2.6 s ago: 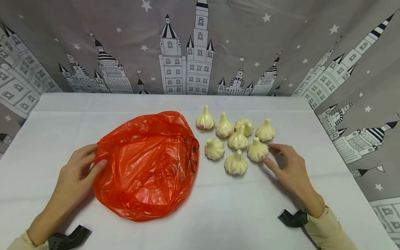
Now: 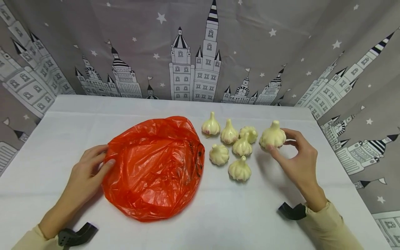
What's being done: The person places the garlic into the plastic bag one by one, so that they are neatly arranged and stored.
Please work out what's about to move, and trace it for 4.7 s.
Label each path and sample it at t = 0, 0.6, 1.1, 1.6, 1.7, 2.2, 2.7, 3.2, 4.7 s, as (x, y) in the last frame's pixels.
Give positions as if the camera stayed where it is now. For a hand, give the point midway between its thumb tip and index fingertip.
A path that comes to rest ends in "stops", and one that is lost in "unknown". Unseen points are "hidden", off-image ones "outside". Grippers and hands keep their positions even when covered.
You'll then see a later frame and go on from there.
cream garlic bulb: (273, 137) (278, 123) (260, 122) (237, 119) (232, 119) (209, 110) (184, 97) (158, 91) (142, 130)
right hand: (267, 138) (271, 126) (253, 126) (231, 124) (225, 123) (202, 113) (179, 101) (154, 97) (136, 132)

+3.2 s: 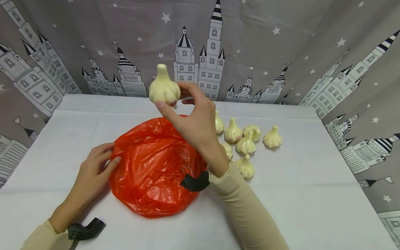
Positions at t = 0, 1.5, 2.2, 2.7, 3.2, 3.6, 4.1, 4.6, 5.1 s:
cream garlic bulb: (164, 89) (147, 128) (148, 141) stops
right hand: (160, 95) (141, 131) (142, 145) (141, 143) (150, 134) (158, 131) (169, 134) (184, 135) (206, 135)

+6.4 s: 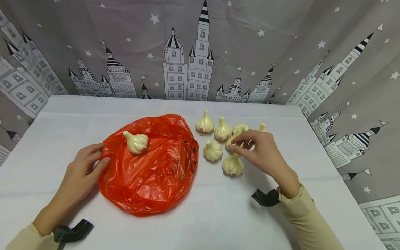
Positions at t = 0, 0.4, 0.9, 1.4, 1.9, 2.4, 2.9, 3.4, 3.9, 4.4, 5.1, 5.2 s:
cream garlic bulb: (233, 165) (233, 165) (233, 165) (233, 165) (233, 165) (232, 165) (232, 165) (232, 162) (227, 159) (207, 157) (172, 151) (167, 149)
right hand: (223, 146) (224, 152) (224, 155) (223, 156) (224, 155) (223, 155) (223, 155) (225, 152) (218, 150) (198, 148) (162, 141) (157, 140)

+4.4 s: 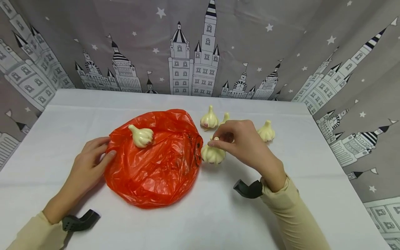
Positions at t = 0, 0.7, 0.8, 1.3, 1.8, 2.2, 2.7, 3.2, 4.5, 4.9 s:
cream garlic bulb: (213, 153) (178, 146) (173, 145) (147, 146) (132, 152) (127, 154) (128, 153) stops
right hand: (204, 144) (168, 136) (164, 136) (136, 136) (120, 142) (115, 144) (115, 144) (115, 133) (178, 126) (211, 129)

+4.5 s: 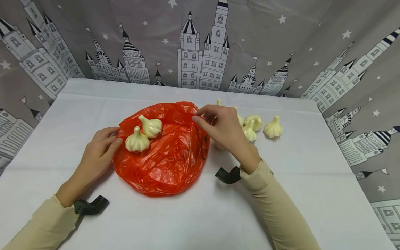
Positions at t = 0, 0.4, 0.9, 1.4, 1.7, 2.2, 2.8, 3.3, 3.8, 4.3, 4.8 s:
cream garlic bulb: (224, 140) (224, 140) (224, 140) (224, 140) (223, 142) (224, 141) (224, 137) (214, 134) (182, 141) (151, 152) (144, 161)
right hand: (187, 118) (219, 123) (217, 127) (212, 133) (214, 133) (215, 132) (216, 128) (206, 126) (172, 131) (138, 142) (130, 152)

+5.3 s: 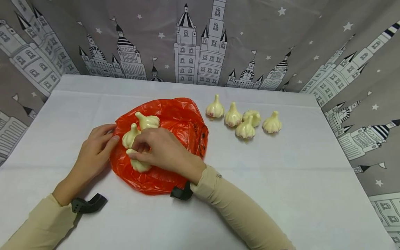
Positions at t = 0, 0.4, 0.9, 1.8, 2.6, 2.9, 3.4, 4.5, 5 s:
cream garlic bulb: (272, 123) (272, 123) (272, 123) (272, 123) (272, 123) (272, 123) (272, 123) (276, 121) (279, 116)
right hand: (125, 154) (130, 146) (134, 145) (202, 127) (255, 113) (268, 108) (278, 109) (272, 111) (274, 104)

